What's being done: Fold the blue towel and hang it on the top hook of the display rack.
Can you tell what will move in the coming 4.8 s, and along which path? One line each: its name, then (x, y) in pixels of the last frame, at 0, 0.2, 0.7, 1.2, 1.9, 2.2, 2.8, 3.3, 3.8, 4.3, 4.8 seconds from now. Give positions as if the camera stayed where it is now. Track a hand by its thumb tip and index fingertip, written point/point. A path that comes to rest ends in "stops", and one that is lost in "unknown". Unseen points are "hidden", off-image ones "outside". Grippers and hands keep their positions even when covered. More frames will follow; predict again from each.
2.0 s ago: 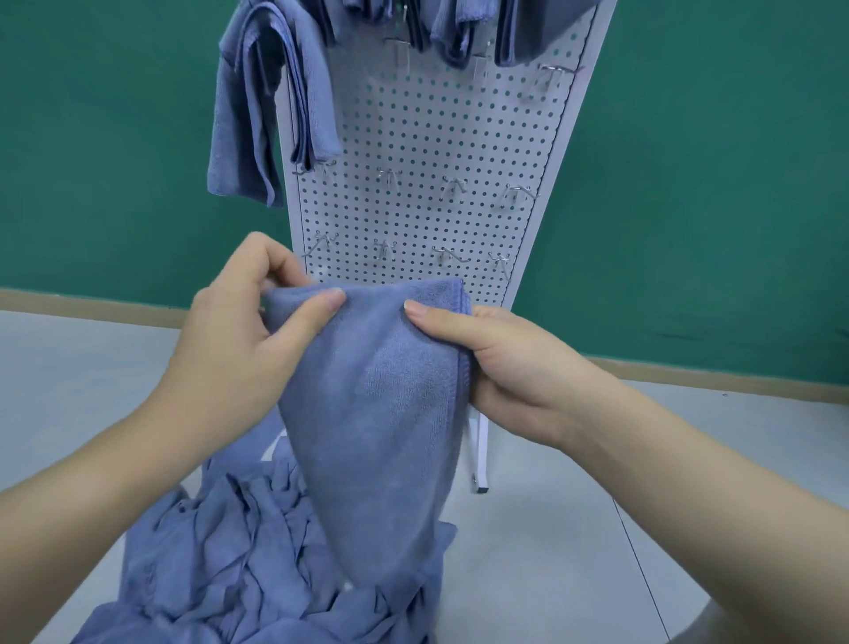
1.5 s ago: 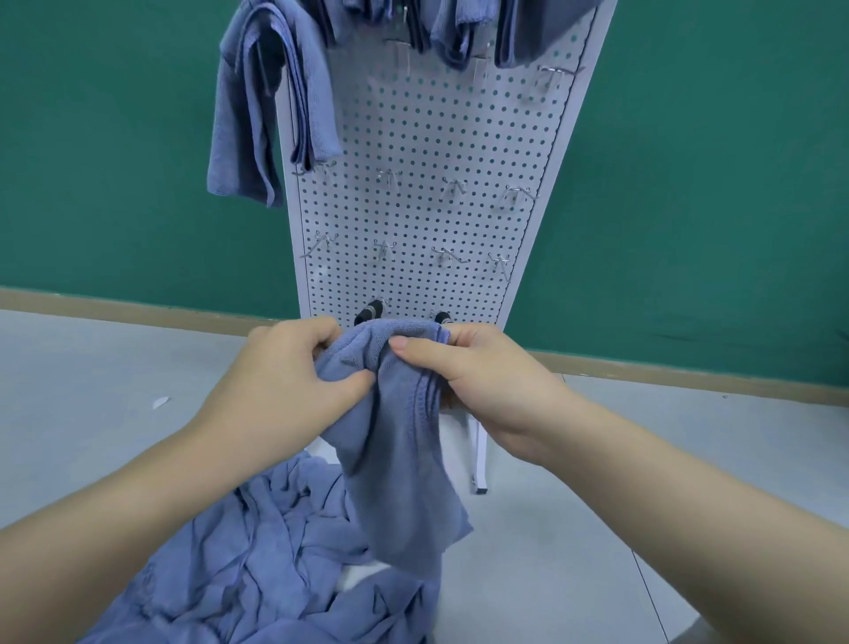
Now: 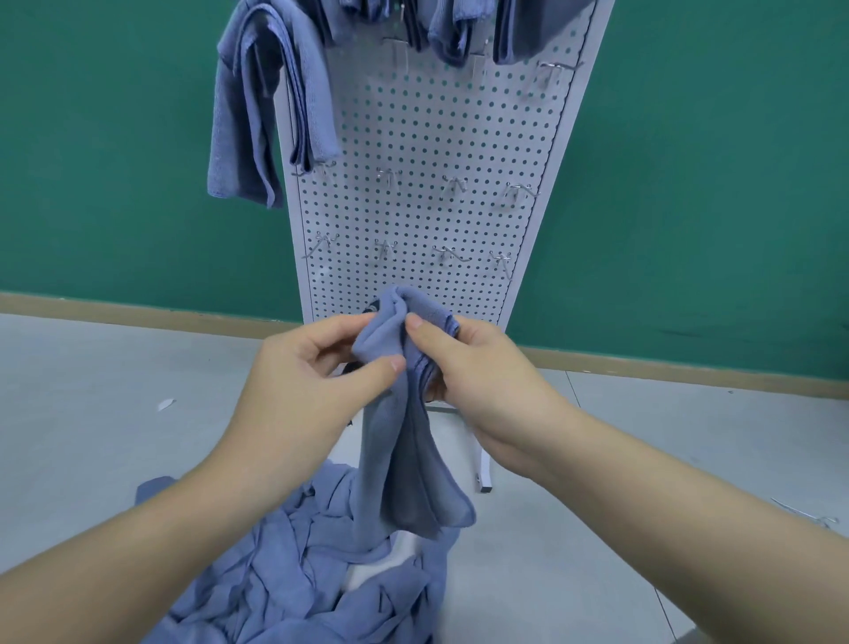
blue towel: (405, 418) (405, 415) (378, 437) (386, 442) (409, 431) (423, 387) (564, 330) (439, 360) (378, 419) (377, 422) (391, 426)
left hand: (394, 364)/(401, 324) (389, 349)/(408, 313) (388, 335)/(414, 314) (384, 360)/(422, 306) (443, 398)/(444, 382) (459, 424)/(461, 398) (448, 466)/(431, 466) (447, 440)/(452, 379) (400, 393)/(418, 364) (397, 394)/(418, 365) (411, 400)/(423, 360)
right hand: (406, 317)/(385, 343) (413, 313)/(389, 337) (387, 324)/(362, 349) (359, 338)/(359, 356) (418, 286)/(394, 304) (520, 212)/(486, 212) (738, 161)/(706, 154) (459, 232)/(431, 238) (400, 295)/(397, 328) (400, 295)/(407, 337) (395, 303)/(395, 321)

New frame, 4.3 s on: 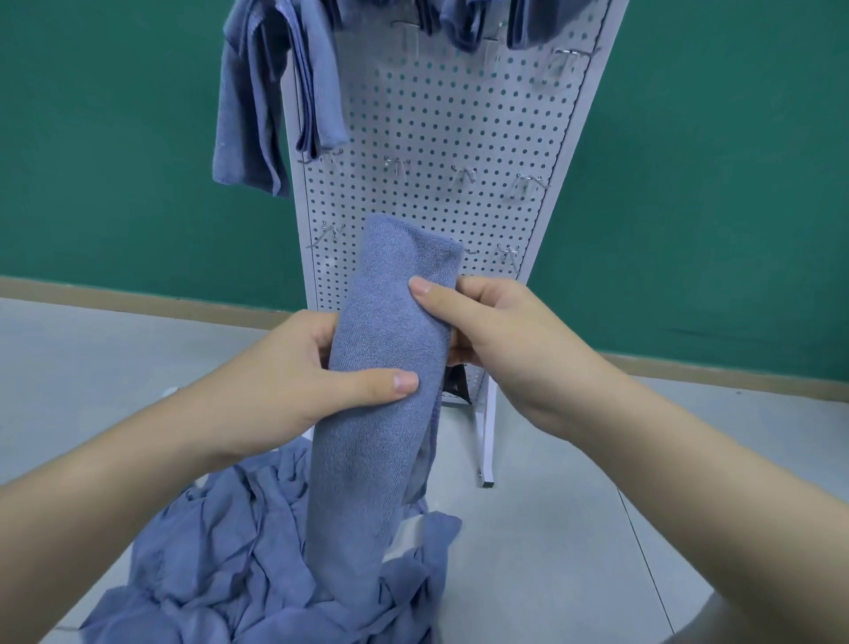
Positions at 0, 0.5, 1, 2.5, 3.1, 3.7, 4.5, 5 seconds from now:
blue towel: (381, 414) (399, 417) (424, 403) (340, 391) (388, 350) (430, 290) (451, 51) (455, 84)
left hand: (402, 387)/(424, 358) (416, 393)/(428, 352) (433, 385)/(441, 372) (360, 335)/(384, 338) (387, 307)/(344, 288) (400, 253)/(419, 208) outside (383, 2)/(406, 10)
right hand: (406, 285)/(413, 329) (401, 293)/(400, 312) (513, 218)/(492, 245) (379, 376)/(369, 271) (429, 319)/(397, 264) (432, 253)/(456, 238) outside outside

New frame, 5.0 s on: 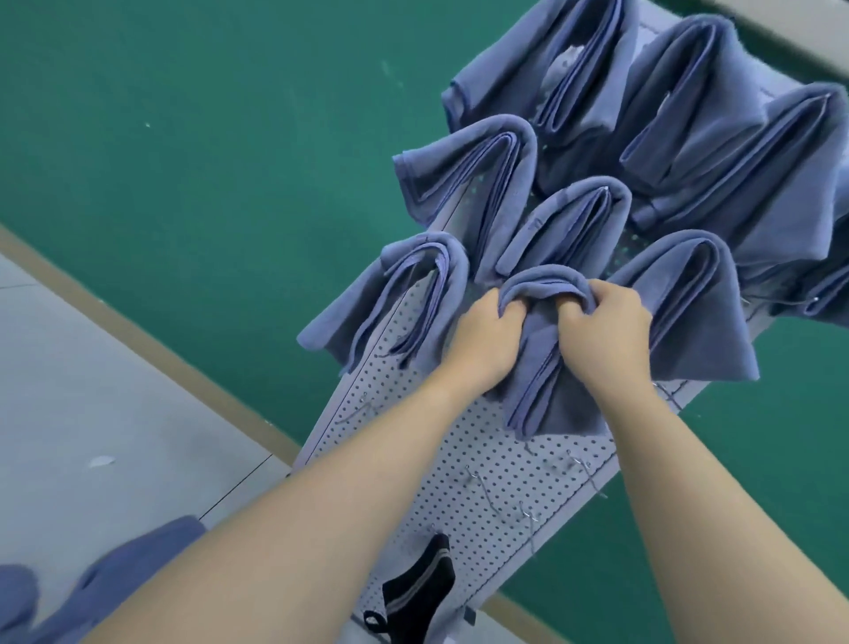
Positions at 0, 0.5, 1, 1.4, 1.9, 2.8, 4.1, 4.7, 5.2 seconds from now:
blue towel: (541, 348) (538, 355) (507, 353) (503, 376) stops
left hand: (521, 294)/(535, 303) (499, 299)/(508, 314) (465, 373)/(471, 382) (329, 555)/(342, 535) outside outside outside outside (374, 609)/(385, 616)
right hand: (580, 296)/(577, 322) (568, 302)/(563, 309) (490, 403)/(486, 428) (406, 565)/(384, 568) outside outside outside (440, 595)/(432, 592) outside

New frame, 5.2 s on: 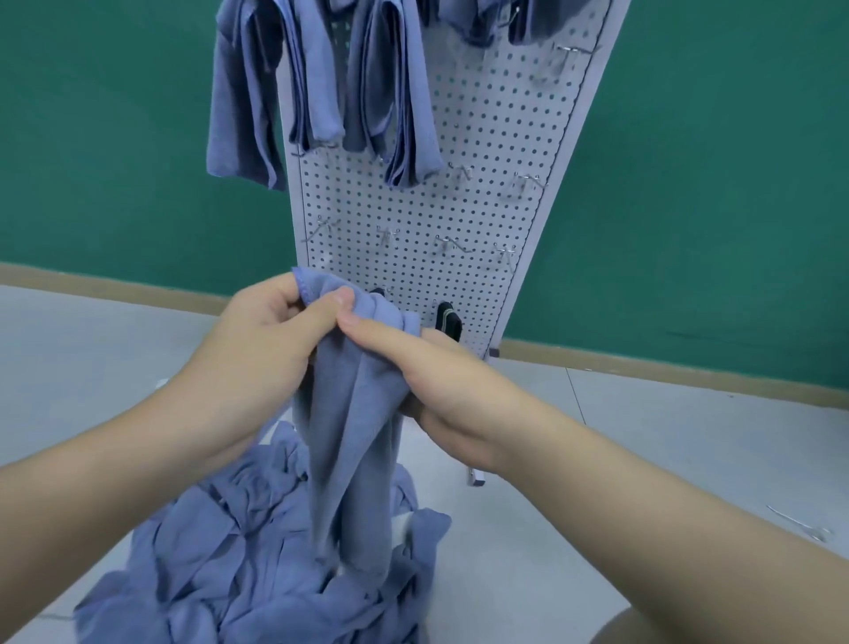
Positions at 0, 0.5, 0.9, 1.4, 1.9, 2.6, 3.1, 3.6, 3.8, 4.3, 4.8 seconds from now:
blue towel: (353, 418) (390, 401) (357, 397) (365, 370) (352, 410) (346, 400) (342, 396) (350, 379) (346, 370) (355, 356) (348, 349)
left hand: (341, 297)/(360, 306) (414, 341)/(408, 344) (366, 290)/(370, 299) (360, 292)/(340, 312) (346, 295)/(345, 308) (341, 286)/(348, 299) (341, 258)/(335, 283) (293, 249)/(305, 269) (286, 241)/(311, 266) (278, 220)/(280, 271) (243, 197)/(260, 249)
right hand: (336, 320)/(327, 343) (396, 298)/(378, 313) (363, 322)/(355, 341) (379, 285)/(378, 312) (361, 340)/(347, 329) (357, 340)/(339, 331) (356, 340)/(340, 331) (366, 318)/(363, 315) (375, 304)/(397, 316) (412, 284)/(417, 300) (475, 281)/(451, 292)

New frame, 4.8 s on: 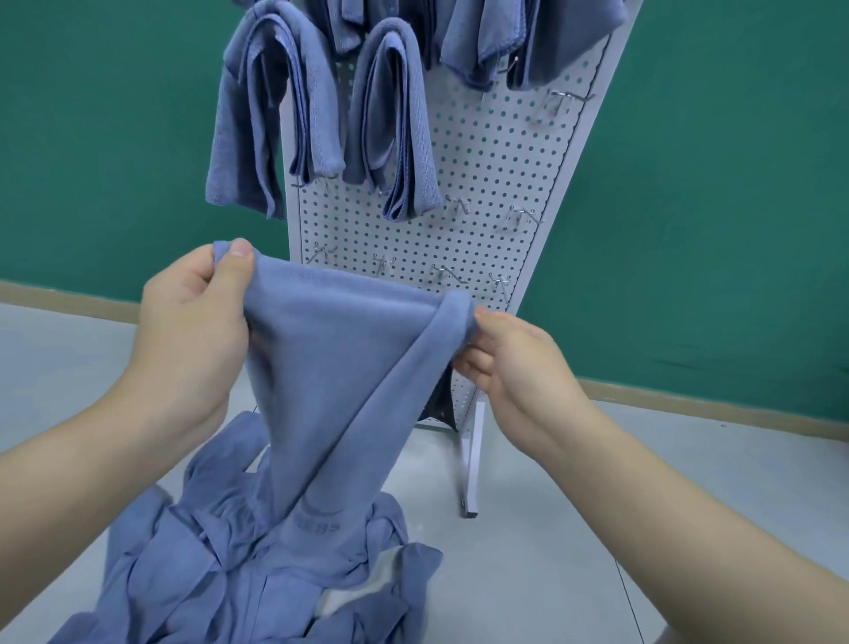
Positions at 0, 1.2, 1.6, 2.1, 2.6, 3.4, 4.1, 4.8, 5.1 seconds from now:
blue towel: (342, 385) (347, 384) (360, 381) (371, 379) (419, 410) (378, 388) (371, 412) (379, 413) (367, 427)
left hand: (242, 234)/(256, 283) (188, 217)/(202, 277) (192, 218)/(208, 269) (220, 222)/(233, 271) (340, 273)/(340, 306) (286, 274)/(301, 278) (236, 245)/(253, 270) (287, 300)/(293, 276) (266, 255)/(252, 299)
right hand: (472, 317)/(447, 327) (459, 330)/(468, 369) (483, 319)/(469, 322) (508, 307)/(495, 315) (521, 304)/(512, 319) (506, 335)/(488, 331) (479, 341)/(473, 360) (472, 334)/(451, 346) (475, 319)/(460, 348)

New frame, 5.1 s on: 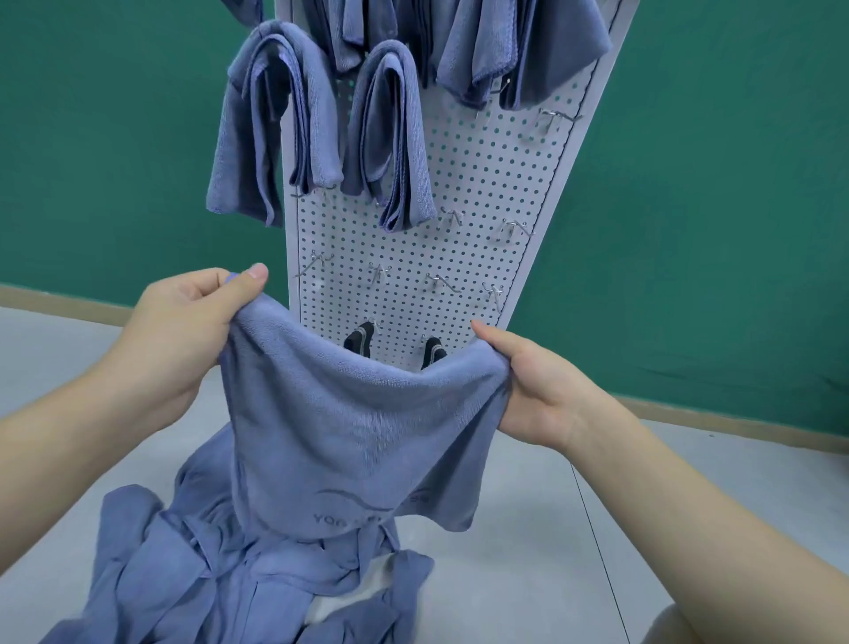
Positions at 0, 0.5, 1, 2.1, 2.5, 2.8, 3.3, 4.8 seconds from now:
blue towel: (361, 432) (364, 398) (382, 431) (375, 435) (362, 429) (378, 424) (394, 401) (379, 383)
left hand: (266, 263)/(251, 306) (272, 276)/(290, 285) (313, 298)/(315, 324) (292, 322)/(294, 344) (283, 321)/(297, 346) (250, 295)/(265, 319) (316, 310)/(323, 324) (243, 256)/(243, 274)
right hand: (468, 327)/(452, 356) (483, 310)/(461, 312) (476, 325)/(454, 325) (462, 322)/(439, 314) (461, 316)/(439, 312) (492, 306)/(471, 315) (486, 314)/(465, 322) (523, 301)/(512, 285)

